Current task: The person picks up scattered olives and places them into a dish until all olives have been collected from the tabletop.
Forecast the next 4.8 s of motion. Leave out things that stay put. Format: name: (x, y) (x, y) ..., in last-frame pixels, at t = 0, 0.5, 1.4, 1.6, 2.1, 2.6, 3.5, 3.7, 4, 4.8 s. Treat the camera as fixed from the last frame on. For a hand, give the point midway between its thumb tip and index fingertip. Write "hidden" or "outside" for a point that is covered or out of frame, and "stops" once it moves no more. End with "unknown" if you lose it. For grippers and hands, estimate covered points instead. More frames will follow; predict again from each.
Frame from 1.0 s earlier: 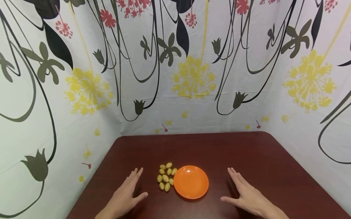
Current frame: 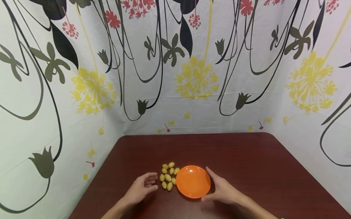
yellow-green olive: (164, 185) (164, 185) (164, 185) (164, 184) (164, 186) (165, 182) (184, 179) (188, 181) (192, 183) (198, 187)
left hand: (161, 180) (164, 183) (169, 183) (169, 184) (170, 186) (171, 182) (189, 180) (193, 181) (198, 184) (203, 188)

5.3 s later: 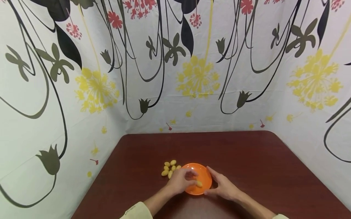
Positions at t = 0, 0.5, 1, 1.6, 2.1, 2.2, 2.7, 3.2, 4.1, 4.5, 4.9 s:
yellow-green olive: (165, 173) (165, 173) (165, 173) (165, 174) (165, 174) (165, 174) (164, 173) (169, 169) (181, 171) (187, 175) (192, 175)
left hand: (201, 179) (179, 163) (170, 170) (169, 172) (169, 173) (170, 173) (170, 171) (173, 168) (186, 171) (192, 174) (196, 175)

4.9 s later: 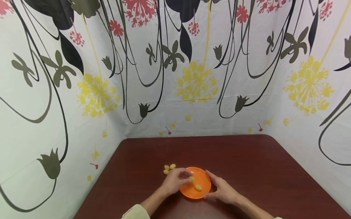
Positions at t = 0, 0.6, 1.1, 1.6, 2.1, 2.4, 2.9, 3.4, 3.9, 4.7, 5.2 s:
yellow-green olive: (191, 178) (195, 181) (198, 183) (199, 184) (200, 184) stops
left hand: (196, 178) (200, 180) (203, 182) (204, 183) (205, 184) (206, 184) (205, 184) (193, 176) (174, 168) stops

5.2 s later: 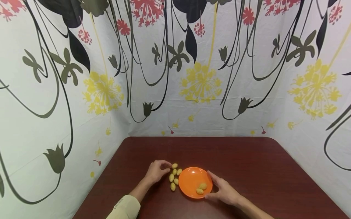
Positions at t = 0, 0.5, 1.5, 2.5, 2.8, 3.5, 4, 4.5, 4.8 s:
yellow-green olive: (168, 170) (168, 170) (171, 166) (197, 178) (199, 181) (203, 182) stops
left hand: (174, 168) (174, 169) (175, 165) (202, 178) (205, 180) (209, 181) (209, 182) (203, 175) (192, 168)

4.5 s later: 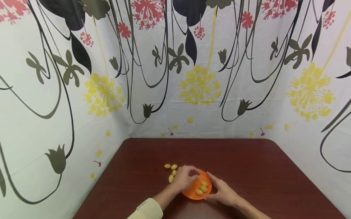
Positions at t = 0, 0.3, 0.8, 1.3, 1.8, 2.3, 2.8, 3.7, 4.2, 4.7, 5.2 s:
yellow-green olive: (171, 178) (171, 178) (171, 178) (171, 178) (171, 179) (171, 180) (170, 180) (174, 170) (186, 174) (197, 178) (198, 177)
left hand: (203, 176) (192, 168) (180, 172) (178, 177) (178, 179) (177, 179) (177, 180) (180, 170) (192, 174) (202, 177) (204, 177)

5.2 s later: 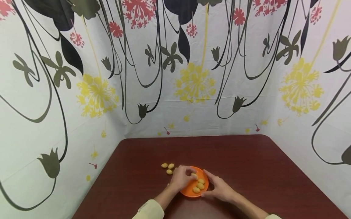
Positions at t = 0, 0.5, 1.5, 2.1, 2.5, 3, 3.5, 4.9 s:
yellow-green olive: (165, 165) (165, 165) (165, 165) (165, 165) (165, 165) (165, 165) (165, 165) (174, 161)
left hand: (200, 175) (202, 174) (203, 174) (189, 163) (174, 160) (170, 162) (170, 163) (179, 159)

